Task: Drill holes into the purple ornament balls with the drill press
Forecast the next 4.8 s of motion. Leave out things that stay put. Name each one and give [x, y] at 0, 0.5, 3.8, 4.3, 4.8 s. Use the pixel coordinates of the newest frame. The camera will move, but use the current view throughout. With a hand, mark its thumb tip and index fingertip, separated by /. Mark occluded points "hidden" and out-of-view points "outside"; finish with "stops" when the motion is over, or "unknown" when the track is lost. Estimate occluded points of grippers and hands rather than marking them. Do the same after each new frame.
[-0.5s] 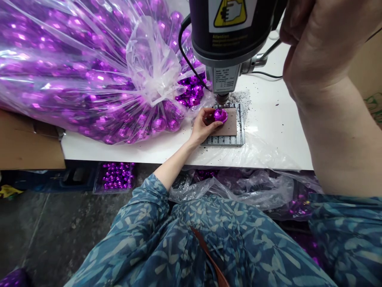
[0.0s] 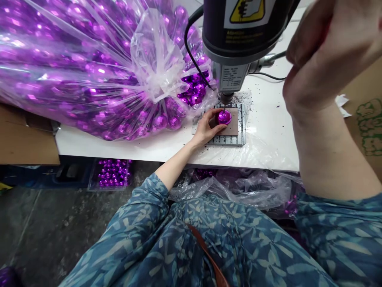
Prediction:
left hand: [230, 125]/[222, 111] [230, 126]/[222, 111] [222, 122]/[219, 107] [227, 126]/[223, 110] [228, 125]/[223, 110]

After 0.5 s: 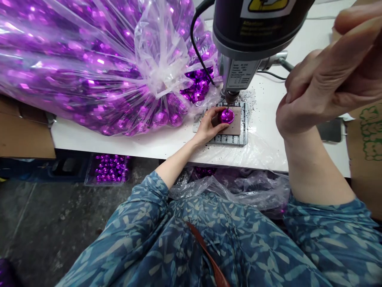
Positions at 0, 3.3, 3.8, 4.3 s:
left hand: [232, 125]/[225, 110] [225, 121]/[222, 105] [229, 125]/[225, 109] [230, 125]/[225, 109]

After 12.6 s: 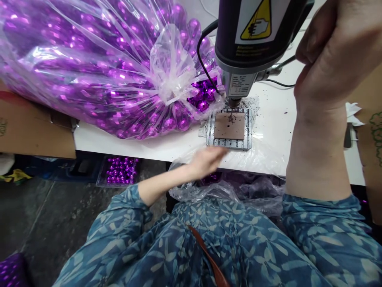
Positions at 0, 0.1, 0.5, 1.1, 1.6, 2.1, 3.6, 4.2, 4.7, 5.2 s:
shiny purple ornament ball: [203, 106] [203, 106] [207, 110] [212, 115] [224, 120] [230, 122] [230, 121] [208, 179] hidden hidden
shiny purple ornament ball: hidden hidden hidden hidden [200, 106] [200, 106] [200, 106] [200, 106] [205, 103] [210, 100]
drill press feed lever: hidden hidden [288, 61] [287, 64] [289, 64] [289, 64] [282, 72] [286, 66] [288, 61] [288, 61]
left hand: [219, 156]/[227, 156] [207, 120]/[217, 118] [206, 107]/[207, 103] [208, 105]/[213, 109] [228, 127]/[222, 113] [235, 130]/[228, 115] [236, 129]/[228, 115] [214, 184]/[215, 177] [206, 105]/[206, 100] [204, 94]/[209, 96]

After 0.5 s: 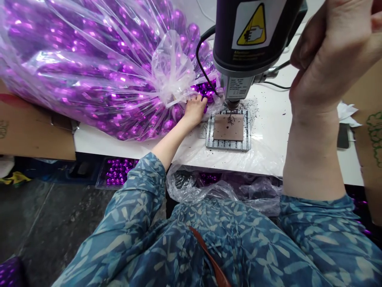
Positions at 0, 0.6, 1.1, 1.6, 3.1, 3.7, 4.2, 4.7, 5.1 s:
shiny purple ornament ball: [206, 111] [211, 117] [223, 122] [229, 124] [229, 123] [208, 180] hidden hidden hidden
shiny purple ornament ball: hidden hidden [200, 108] [200, 108] [200, 108] [200, 108] [204, 105] [208, 102] [213, 115]
drill press feed lever: [284, 65] [282, 67] [284, 67] [284, 67] [278, 75] [281, 69] [284, 64] stops
left hand: [205, 109]/[207, 105] [207, 106]/[212, 110] [226, 128]/[221, 114] [234, 131]/[227, 117] [235, 130]/[227, 116] [214, 185]/[215, 178] [205, 107]/[205, 102] [203, 96]/[208, 98] [210, 106]/[218, 113]

